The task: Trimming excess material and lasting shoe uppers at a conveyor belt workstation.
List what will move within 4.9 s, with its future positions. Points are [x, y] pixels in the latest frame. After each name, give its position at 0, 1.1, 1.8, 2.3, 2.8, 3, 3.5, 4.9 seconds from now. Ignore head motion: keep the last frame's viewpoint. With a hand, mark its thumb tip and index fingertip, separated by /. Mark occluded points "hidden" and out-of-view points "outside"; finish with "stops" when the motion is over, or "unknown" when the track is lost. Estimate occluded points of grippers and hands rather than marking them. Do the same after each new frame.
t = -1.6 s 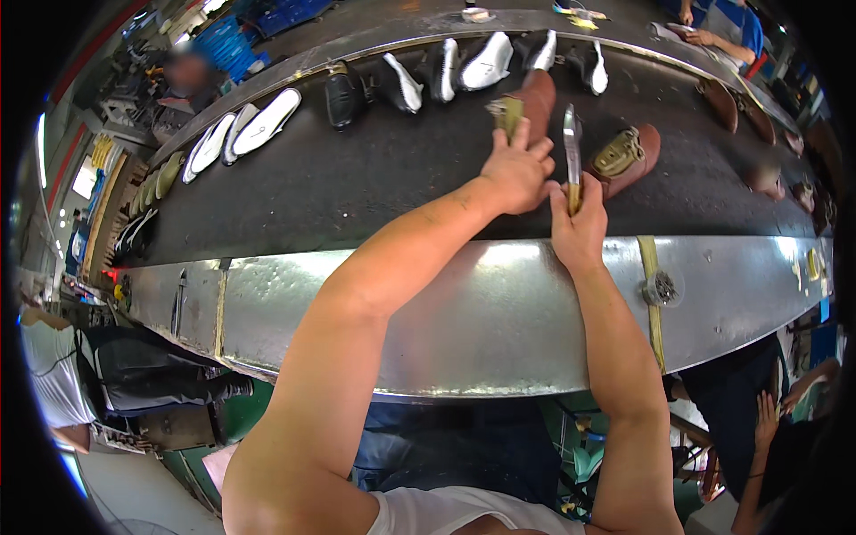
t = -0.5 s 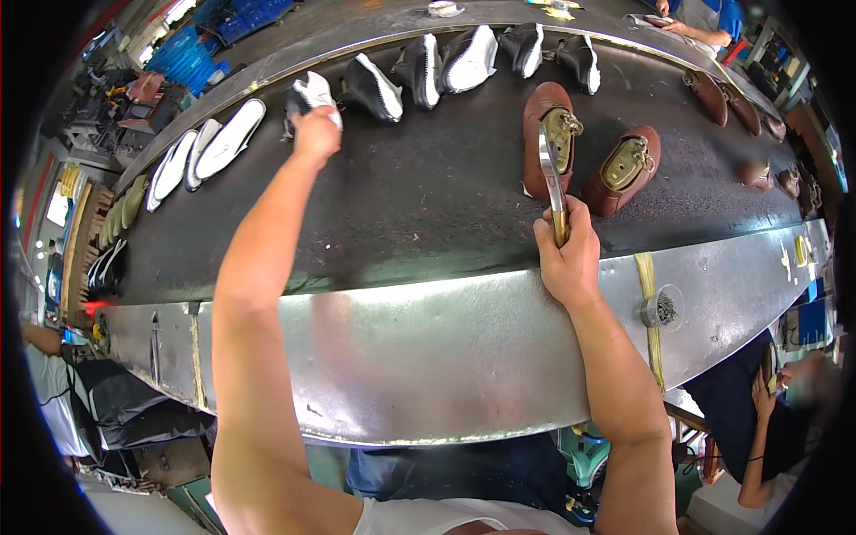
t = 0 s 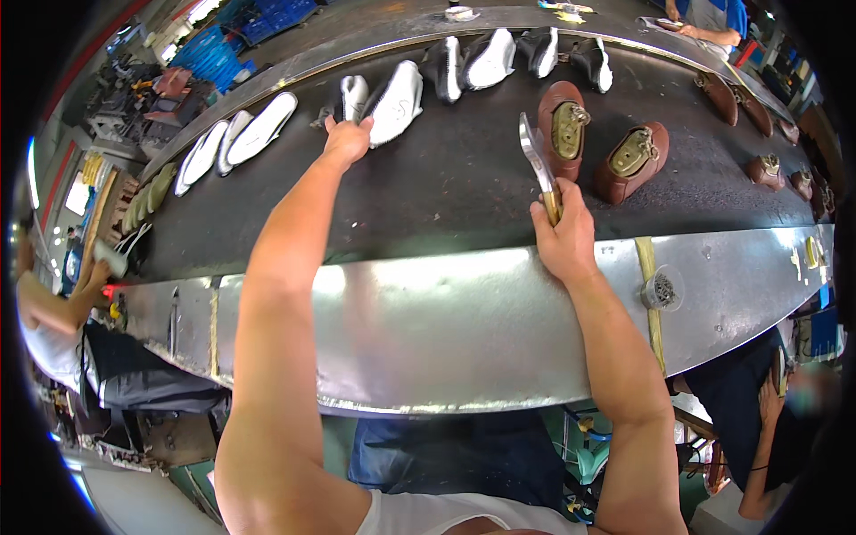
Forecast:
metal lasting pliers: [540, 167] [497, 464] [420, 497] [476, 510] [473, 483] [471, 489] [483, 503] [483, 499]
black shoe with white insole: [395, 103] [311, 444] outside outside outside outside [431, 532] [467, 501]
black shoe with white insole: [349, 103] [245, 413] stops
left hand: [375, 118]/[358, 135] [333, 347]/[328, 308] [443, 489]/[447, 461] [421, 491]/[429, 462] [432, 481]/[437, 456] [429, 484]/[434, 457] [443, 469]/[445, 445] [454, 492]/[458, 462]
right hand: [539, 206]/[557, 182] [478, 494]/[494, 470] [460, 496]/[445, 491] [479, 533]/[478, 516] [477, 507]/[479, 495] [483, 511]/[486, 499] [488, 529]/[491, 522] [510, 515]/[514, 500]

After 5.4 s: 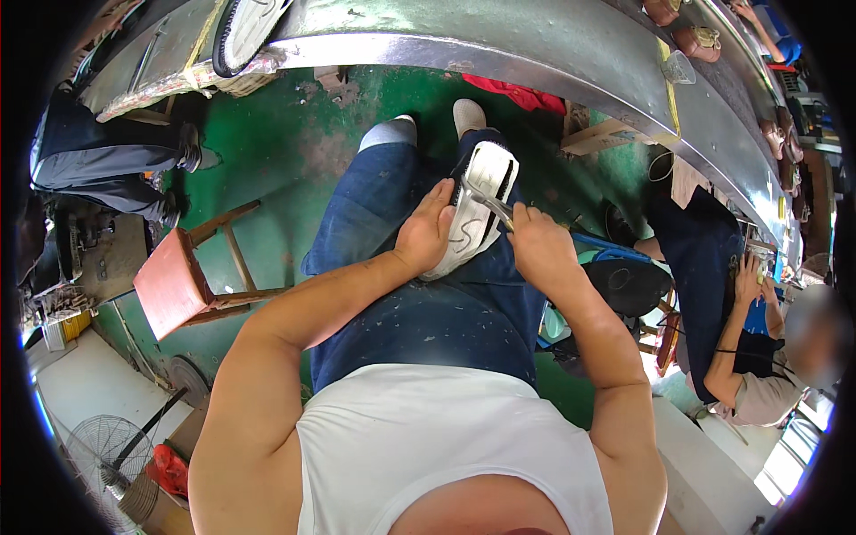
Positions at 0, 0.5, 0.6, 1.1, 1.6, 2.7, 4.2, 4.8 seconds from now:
metal lasting pliers: [491, 205] [505, 205] [509, 209] [498, 197] [503, 228] [493, 213] [503, 179] [476, 238]
left hand: [447, 208]/[446, 183] [470, 227]/[478, 185] [472, 232]/[479, 186] [466, 243]/[474, 200] [436, 259]/[438, 198] [448, 181]/[468, 192] [489, 191]/[480, 188] [488, 193]/[485, 193]
right hand: [514, 237]/[518, 211] [515, 230]/[524, 229] [518, 234]/[525, 236] [505, 219]/[511, 213] [503, 257]/[504, 246] [511, 246]/[521, 241] [511, 203]/[512, 222] [512, 259]/[515, 226]

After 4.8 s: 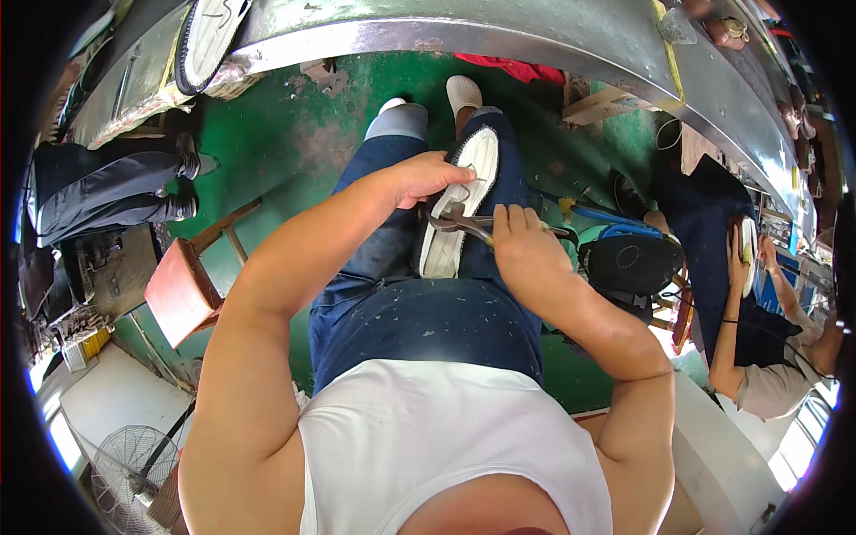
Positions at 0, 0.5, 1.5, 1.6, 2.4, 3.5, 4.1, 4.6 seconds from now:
metal lasting pliers: [465, 225] [468, 230] [467, 281] [470, 281] [499, 230] [510, 217] [499, 224] [436, 217]
black shoe with white insole: [457, 201] [452, 194] [459, 194] [460, 195] [447, 197] outside outside hidden
black shoe with white insole: [210, 37] [210, 37] [210, 37] [210, 37] [210, 37] [227, 15] [368, 203] [392, 220]
left hand: [477, 175]/[476, 174] [459, 183]/[467, 166] [449, 216]/[427, 169] [449, 218]/[427, 170] [449, 186]/[432, 158] outside [355, 166]/[345, 105] [377, 180]/[380, 131]
right hand: [505, 244]/[507, 210] [473, 253]/[482, 251] [502, 302]/[505, 294] [500, 303]/[503, 296] [501, 249]/[493, 259] [518, 226]/[495, 242] [494, 262]/[492, 244] [441, 259]/[428, 251]

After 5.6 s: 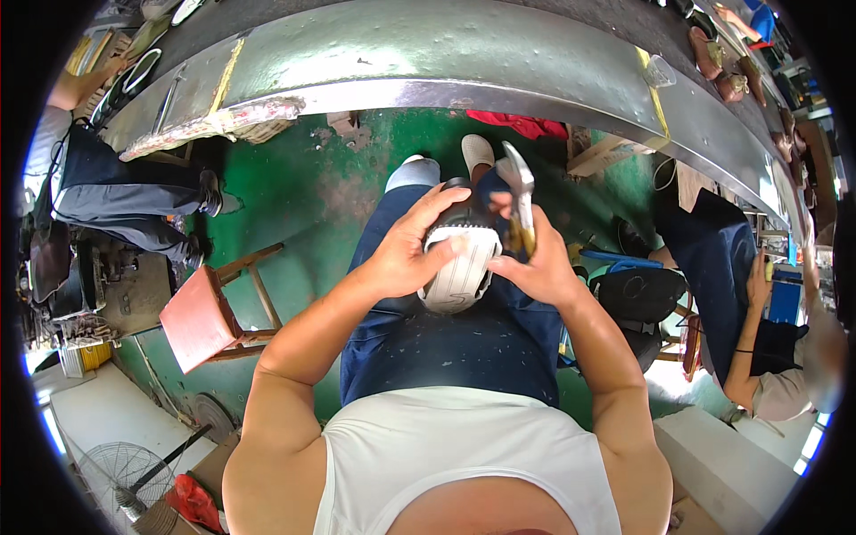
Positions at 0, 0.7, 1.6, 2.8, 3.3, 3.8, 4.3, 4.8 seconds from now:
metal lasting pliers: [520, 198] [495, 160] [488, 212] [508, 270] [480, 271] [510, 239] [504, 211] [515, 221]
black shoe with white insole: [459, 254] [461, 248] [465, 294] [491, 238] stops
left hand: [458, 239]/[463, 191] [458, 232]/[468, 184] [467, 330]/[452, 265] [466, 279]/[463, 229] [444, 216]/[463, 220] [473, 236]/[476, 204] [481, 247]/[490, 211] [464, 267]/[452, 233]
right hand: [492, 257]/[505, 208] [481, 206]/[486, 182] [473, 260]/[468, 233] [526, 294]/[523, 263] [493, 297]/[500, 285] [515, 261]/[523, 249] [510, 231]/[520, 230] [516, 249]/[522, 243]

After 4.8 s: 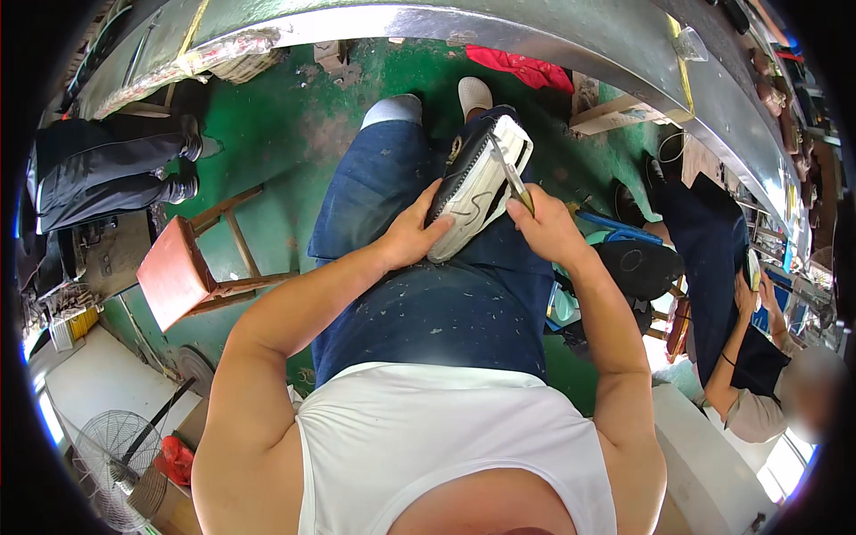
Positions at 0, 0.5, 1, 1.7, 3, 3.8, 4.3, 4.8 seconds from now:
metal lasting pliers: [511, 174] [484, 198] [503, 147] [511, 139] [444, 198] [447, 206] [444, 215] [465, 187]
black shoe with white insole: [479, 186] [429, 179] [455, 196] [455, 187] [428, 179] [441, 177] [439, 186] [442, 186]
left hand: [450, 220]/[440, 181] [400, 189]/[406, 154] [455, 231]/[427, 186] [458, 231]/[424, 184] [395, 155]/[398, 150] [411, 159]/[398, 163] [426, 170]/[411, 166] [429, 181]/[406, 171]
right hand: [510, 205]/[517, 199] [487, 232]/[487, 230] [485, 126]/[475, 145] [489, 121]/[477, 149] [458, 230]/[460, 213] [465, 238]/[470, 224] [467, 247]/[473, 242] [461, 212]/[470, 213]

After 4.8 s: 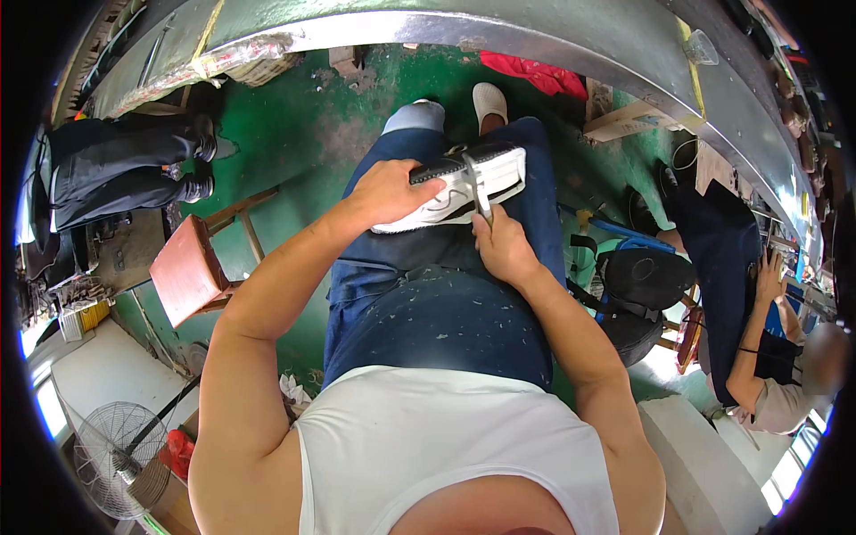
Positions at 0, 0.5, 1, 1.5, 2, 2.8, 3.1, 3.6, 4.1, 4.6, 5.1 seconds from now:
metal lasting pliers: [477, 191] [466, 192] [558, 224] [523, 207] [514, 184] [547, 208] [537, 169] [494, 232] [505, 256] [504, 272] [489, 282]
black shoe with white insole: [455, 190] [448, 181] [474, 163] [483, 193] [483, 194] [481, 195] [481, 197] [485, 197] [487, 202] [497, 199] [477, 198]
left hand: [442, 185]/[420, 175] [403, 216]/[400, 176] [502, 123]/[478, 82] [471, 173]/[460, 178] [470, 150]/[490, 156] [498, 166]/[491, 150] [501, 173]/[488, 155] [503, 174]/[492, 156] [489, 213]/[478, 158] [492, 205]/[472, 149] [465, 218]/[459, 163]
right hand: [473, 216]/[483, 217] [475, 220]/[481, 212] [545, 252]/[541, 234] [533, 242]/[537, 222] [536, 218]/[549, 214] [552, 223]/[539, 236] [540, 201]/[546, 216] [524, 257]/[525, 228] [521, 290]/[525, 268] [524, 297]/[519, 286] [519, 311]/[516, 303]

